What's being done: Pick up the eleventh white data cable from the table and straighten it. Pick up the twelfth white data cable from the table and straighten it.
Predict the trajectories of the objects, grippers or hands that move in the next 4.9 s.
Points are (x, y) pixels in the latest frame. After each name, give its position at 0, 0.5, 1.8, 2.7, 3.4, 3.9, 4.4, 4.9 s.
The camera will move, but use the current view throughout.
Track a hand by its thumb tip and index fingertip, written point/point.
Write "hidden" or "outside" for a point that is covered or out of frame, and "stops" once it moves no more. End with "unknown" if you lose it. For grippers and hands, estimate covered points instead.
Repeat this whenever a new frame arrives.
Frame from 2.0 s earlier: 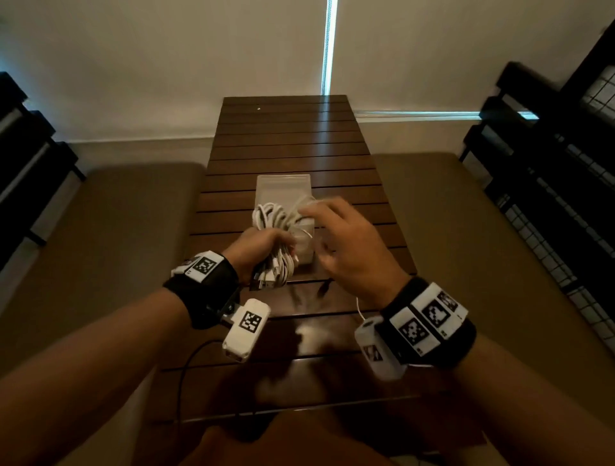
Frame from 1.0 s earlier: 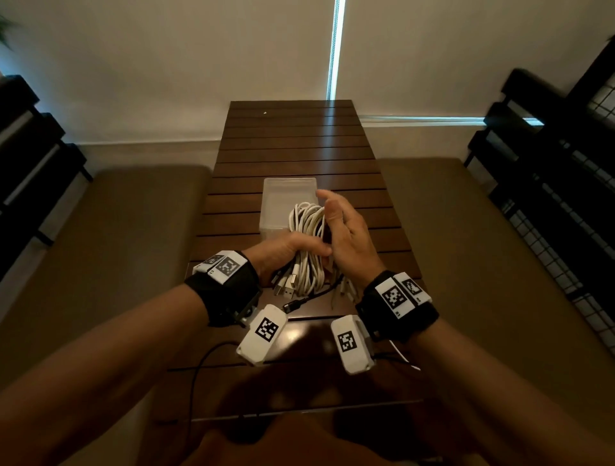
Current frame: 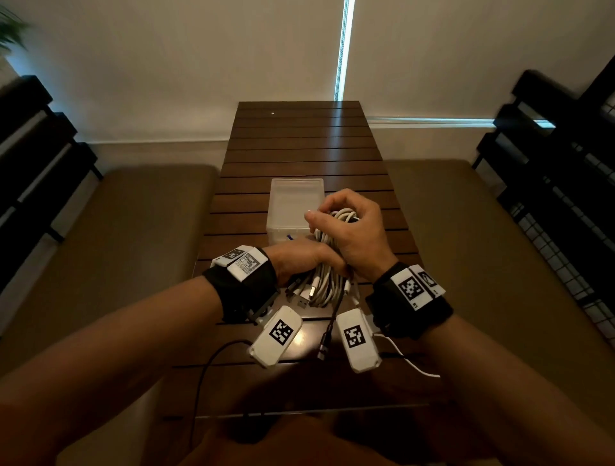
bundle of white and black data cables: (330, 258) (325, 261) (290, 243) (299, 255) (299, 262) (300, 270) (307, 257) (314, 262)
left hand: (344, 272)/(351, 269) (342, 273)/(351, 266) (306, 248)/(302, 243) (318, 261)/(328, 260) (322, 269)/(329, 264) (323, 273)/(334, 268) (330, 258)/(340, 250) (337, 268)/(344, 258)
right hand: (309, 213)/(319, 210) (315, 206)/(311, 212) (317, 250)/(311, 247) (309, 252)/(308, 249) (305, 257)/(307, 248) (315, 239)/(315, 226) (307, 207)/(306, 203) (331, 178)/(299, 224)

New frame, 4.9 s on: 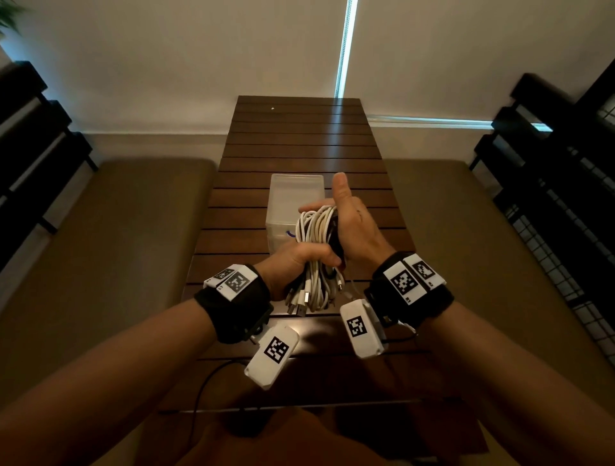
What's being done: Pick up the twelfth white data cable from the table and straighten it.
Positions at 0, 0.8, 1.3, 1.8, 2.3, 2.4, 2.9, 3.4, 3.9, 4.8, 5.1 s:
bundle of white and black data cables: (315, 258) (260, 214) (297, 241) (303, 237) (302, 248) (301, 247) (291, 251) (275, 220) (280, 238) stops
clear drawer with yellow handle: hidden (298, 255) (298, 255) (298, 255) (298, 255) (298, 255) (298, 255) (298, 255) (298, 255) (293, 275) (293, 296)
left hand: (339, 264)/(345, 255) (276, 208)/(277, 211) (319, 226)/(325, 235) (321, 235)/(330, 228) (326, 249)/(326, 235) (324, 247)/(322, 238) (303, 267)/(310, 246) (278, 238)/(285, 206) (279, 250)/(284, 217) (277, 249)/(282, 217) (280, 252)/(285, 221)
right hand: (335, 174)/(301, 219) (307, 281)/(313, 290) (321, 197)/(317, 209) (319, 195)/(329, 170) (281, 209)/(295, 216) (287, 214)/(297, 220) (285, 225)/(303, 224) (340, 244)/(336, 248) (300, 291)/(300, 273) (296, 292)/(297, 281) (295, 319)/(291, 315)

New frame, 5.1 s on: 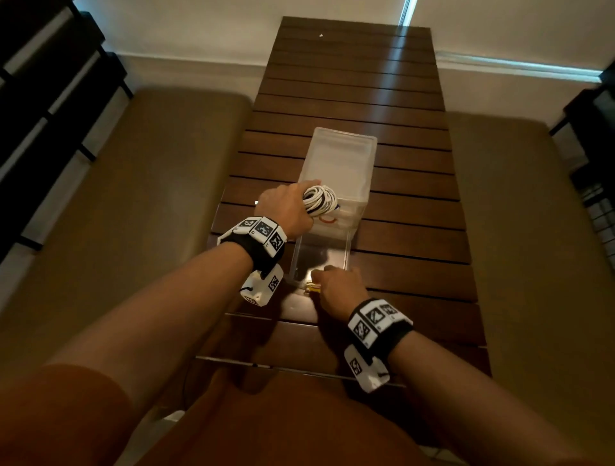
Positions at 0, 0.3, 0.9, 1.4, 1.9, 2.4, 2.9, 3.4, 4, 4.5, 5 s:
bundle of white and black data cables: (313, 202) (321, 221) (341, 258) (339, 272) (347, 271) (337, 277) (335, 275) (341, 283) (336, 280) stops
translucent plastic mini drawer unit: (338, 180) (342, 198) (340, 199) (340, 199) (335, 198) stops
clear drawer with yellow handle: (319, 264) (326, 280) (327, 294) (327, 294) (327, 294) (336, 297) (335, 291) stops
left hand: (310, 215)/(320, 180) (317, 234)/(324, 195) (342, 270)/(364, 214) (343, 304)/(370, 235) (327, 233)/(337, 210) (333, 239)/(337, 215) (321, 258)/(314, 237) (336, 310)/(335, 276) (341, 300)/(338, 263) (340, 304)/(336, 269) (339, 302)/(333, 262)
right hand: (318, 288)/(315, 283) (330, 313)/(322, 303) (323, 286)/(320, 250) (333, 303)/(333, 269) (348, 298)/(361, 289) (328, 297)/(354, 284) (319, 283)/(361, 267) (362, 288)/(357, 262) (340, 287)/(336, 266) (339, 278)/(341, 259) (341, 277)/(342, 260)

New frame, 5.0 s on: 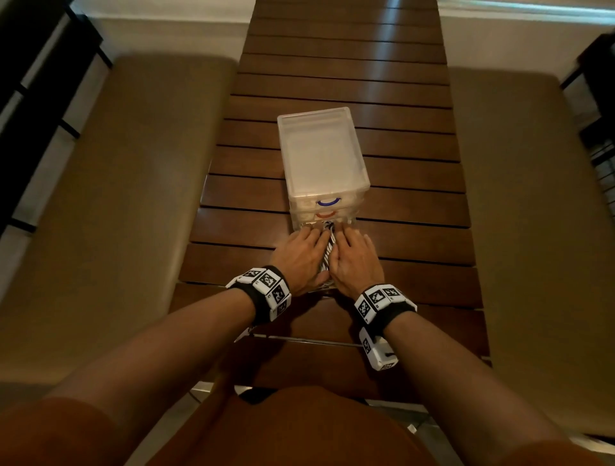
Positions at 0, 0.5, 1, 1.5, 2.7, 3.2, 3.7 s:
bundle of white and black data cables: (329, 248) (329, 244) (328, 249) (324, 242) (326, 234) (325, 225) (313, 215)
clear drawer with yellow handle: (327, 259) (327, 259) (327, 259) (327, 259) (326, 243) (325, 232) (318, 216)
left hand: (333, 270)/(327, 230) (334, 260)/(333, 236) (327, 207)/(337, 168) (319, 195)/(334, 159) (317, 190)/(332, 155) stops
right hand: (334, 245)/(335, 228) (324, 258)/(327, 233) (318, 259)/(323, 230) (319, 245)/(319, 223) (331, 271)/(326, 237) (332, 251)/(324, 231) (325, 226)/(336, 218)

